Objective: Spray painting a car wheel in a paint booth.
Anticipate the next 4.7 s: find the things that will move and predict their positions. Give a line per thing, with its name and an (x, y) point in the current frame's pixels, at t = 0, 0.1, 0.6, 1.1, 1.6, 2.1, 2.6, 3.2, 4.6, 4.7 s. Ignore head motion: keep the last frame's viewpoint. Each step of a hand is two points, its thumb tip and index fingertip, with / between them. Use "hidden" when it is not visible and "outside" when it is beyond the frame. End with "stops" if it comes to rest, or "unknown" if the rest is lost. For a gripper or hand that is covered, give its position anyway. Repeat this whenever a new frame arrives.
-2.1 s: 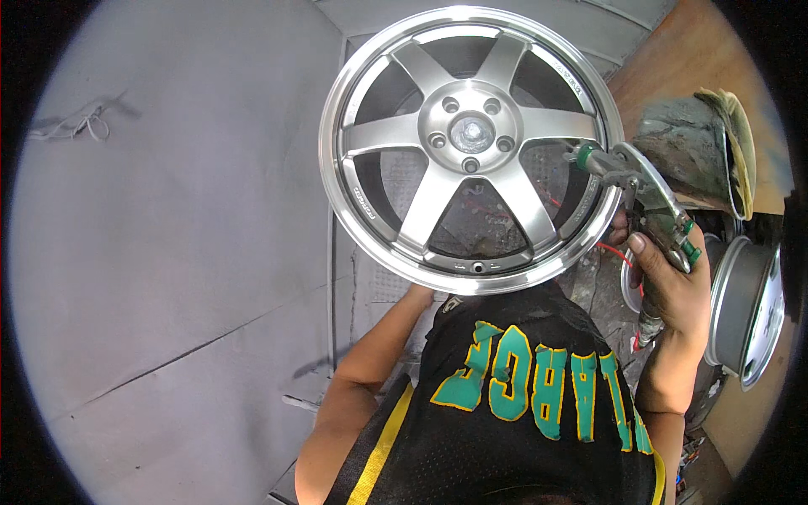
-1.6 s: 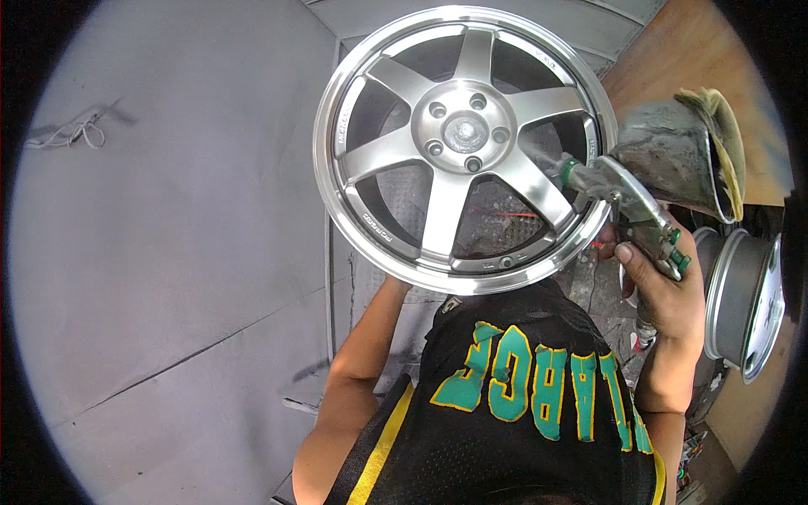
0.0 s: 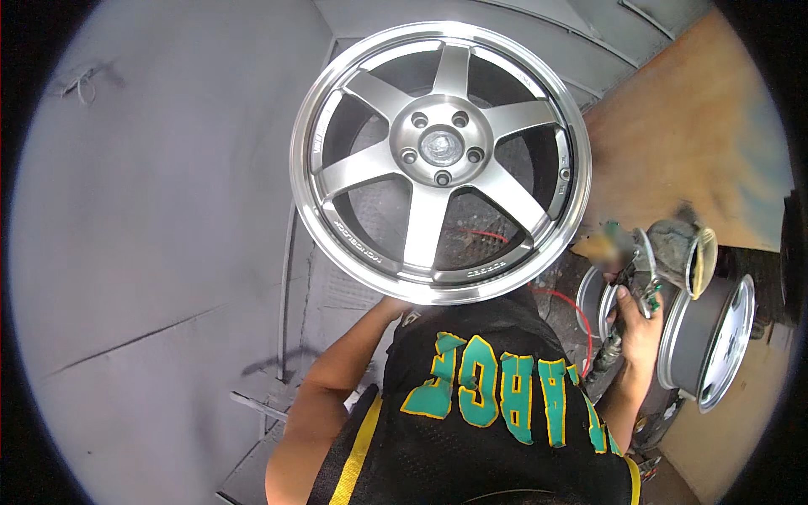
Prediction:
silver six-spoke car wheel: hidden (437, 156) (447, 170) (447, 170) (447, 170) (447, 170) hidden hidden hidden hidden
metal spray gun with paint cup: (654, 268) (641, 271) (575, 267) (541, 325) (530, 382) (549, 395) (529, 406) (522, 393) (609, 424) (610, 426)
red air hose: (574, 311) (575, 311) (525, 276) (602, 277) (569, 305) (539, 378) (509, 389) (484, 379) hidden hidden
right hand: (621, 288)/(622, 269) (616, 288)/(617, 272) (571, 298)/(566, 288) (561, 351)/(537, 336) (557, 382)/(541, 377) (574, 385)/(560, 383) (550, 393)/(537, 393) (538, 378)/(524, 382) (609, 427)/(600, 429) (611, 423)/(604, 426)

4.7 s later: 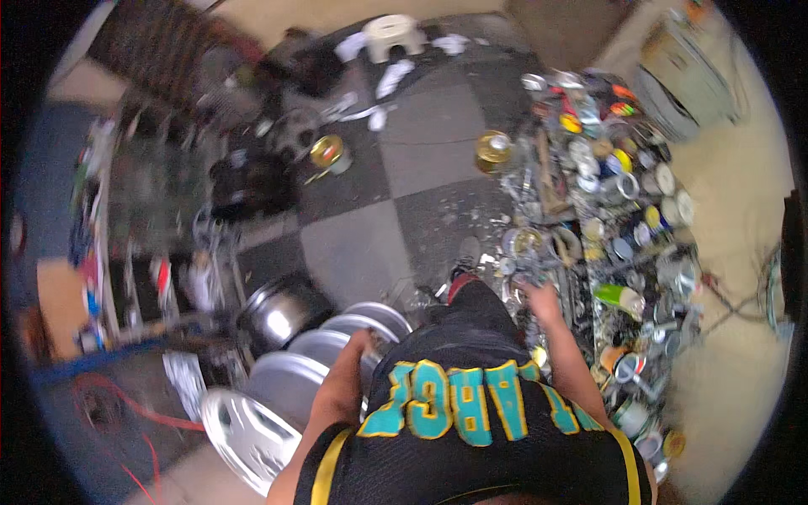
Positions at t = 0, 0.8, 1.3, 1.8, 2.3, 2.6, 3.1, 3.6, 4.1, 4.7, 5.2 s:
metal spray gun with paint cup: (528, 265) (484, 186) (484, 225) (462, 259) (413, 256) (418, 254) (406, 246) (384, 204) (363, 159) (348, 139) (348, 140)
green and white can with gold top: (331, 154) (331, 154) (331, 154) (314, 176) (319, 175) (333, 157) (358, 131) (410, 83) (417, 58) (414, 35) (426, 38)
left hand: (385, 333)/(384, 325) (327, 211)/(333, 223) (346, 205)/(347, 211) (325, 208)/(333, 208) (313, 205)/(319, 202) (334, 189)/(336, 193) (357, 172)/(354, 160) (384, 124)/(389, 109) (374, 102)/(379, 90) (363, 81)/(364, 71) (364, 81)/(365, 71)
right hand: (522, 282)/(531, 274) (466, 210)/(482, 197) (465, 247)/(472, 241) (435, 286)/(445, 285) (390, 266)/(406, 264) (391, 265)/(402, 268) (401, 272)/(408, 255) (381, 240)/(384, 227) (356, 197)/(357, 196) (336, 178)/(341, 181) (332, 179)/(337, 181)

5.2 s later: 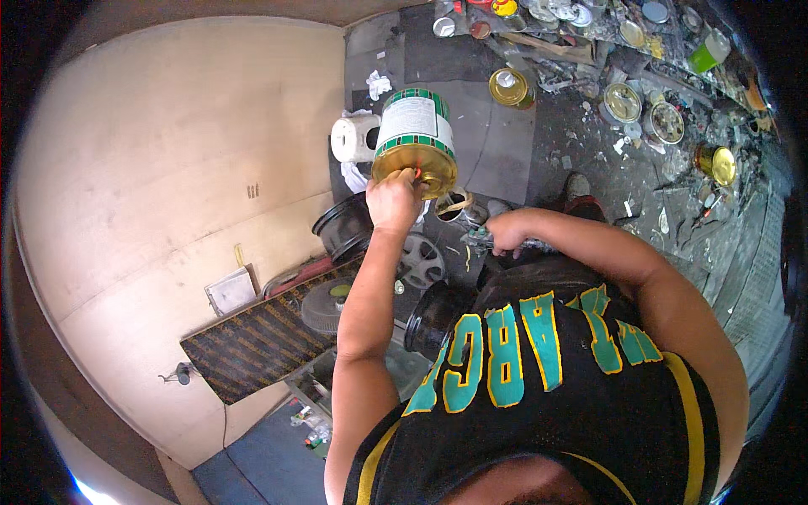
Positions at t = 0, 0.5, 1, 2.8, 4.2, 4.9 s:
metal spray gun with paint cup: (468, 221) (466, 220) (486, 196) (612, 188) (776, 221) hidden
green and white can with gold top: (415, 141) (418, 138) (474, 124) (607, 89) hidden hidden
red air hose: hidden hidden (690, 287) (702, 295) (741, 339) (754, 354)
left hand: (422, 186)/(411, 182) (423, 183)/(411, 174) (454, 154)/(435, 144) (540, 164)/(550, 163) (759, 192)/(758, 201) (783, 198)/(782, 202)
right hand: (495, 256)/(498, 251) (492, 253)/(494, 252) (511, 231)/(514, 228) (592, 197)/(608, 185) (758, 220)/(758, 218) unknown

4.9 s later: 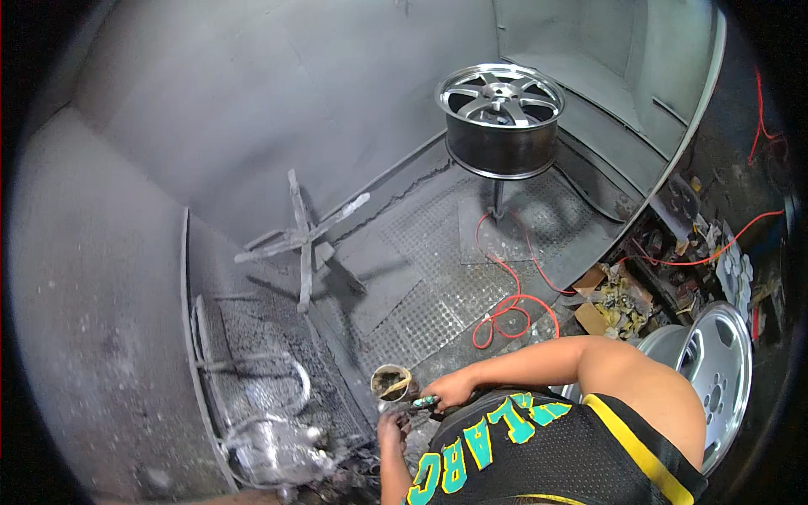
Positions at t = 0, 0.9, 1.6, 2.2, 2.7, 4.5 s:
metal spray gun with paint cup: (403, 395) (468, 217) (520, 135) (539, 100) (545, 109) (553, 106)
red air hose: (518, 309) (540, 206) (496, 144) (493, 126) (477, 128) (496, 126)
left hand: (398, 413)/(399, 407) (423, 246)/(425, 247) (457, 182)/(478, 190) (515, 156)/(517, 167) (532, 189)/(534, 190) unknown
right hand: (442, 414)/(430, 406) (474, 242)/(459, 226) (500, 148)/(501, 147) (514, 114)/(525, 112) (523, 120)/(532, 121) (529, 114)/(540, 121)

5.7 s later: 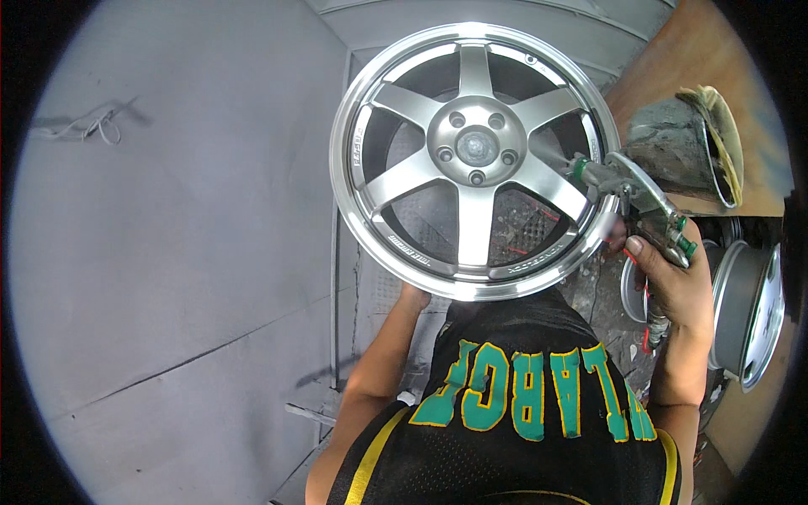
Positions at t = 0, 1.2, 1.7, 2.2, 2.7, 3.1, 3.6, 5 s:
metal spray gun with paint cup: (650, 187) (626, 202) (640, 203) (641, 200) (649, 218) (636, 210) (608, 253) (601, 324)
red air hose: (636, 288) (625, 303) (648, 351) (598, 246) (612, 291) (621, 303) (515, 219) (541, 292)
right hand: (629, 244)/(636, 210) (606, 269)/(604, 232) (627, 260)/(625, 225) (616, 254)/(621, 230) (612, 270)/(623, 237) (610, 276)/(615, 232) (561, 308)/(580, 268) (569, 339)/(577, 327)

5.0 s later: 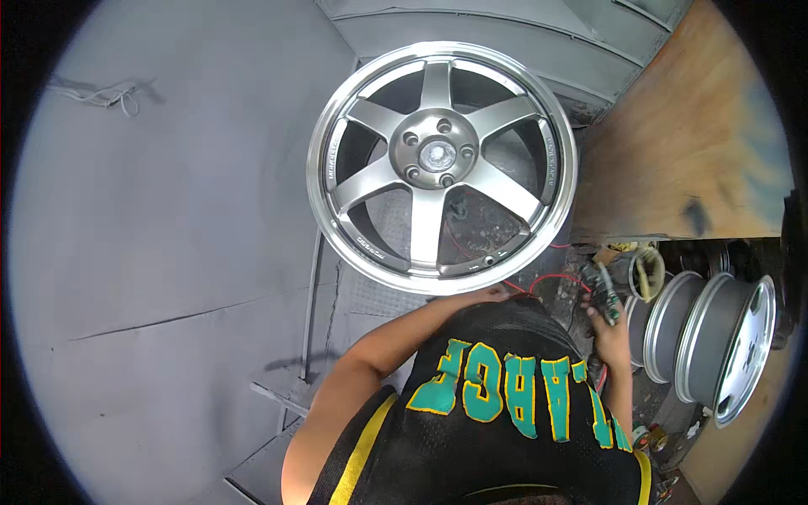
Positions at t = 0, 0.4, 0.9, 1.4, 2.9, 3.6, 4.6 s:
metal spray gun with paint cup: (616, 285) (584, 303) (611, 298) (584, 174) (514, 129) (531, 132) (495, 138)
red air hose: (550, 278) (570, 267) (539, 294) (502, 305) (510, 310) (524, 307) (450, 219)
left hand: (508, 299)/(508, 296) (549, 269)/(548, 274) (497, 323)/(504, 321) (392, 260)/(399, 260) (400, 243)/(410, 240) (398, 244)/(408, 242) (391, 229)/(404, 227)
right hand: (591, 311)/(594, 297) (575, 332)/(577, 311) (601, 340)/(590, 312) (559, 244)/(551, 211) (484, 181)/(487, 173) (497, 182)/(505, 172) (462, 195)/(468, 186)

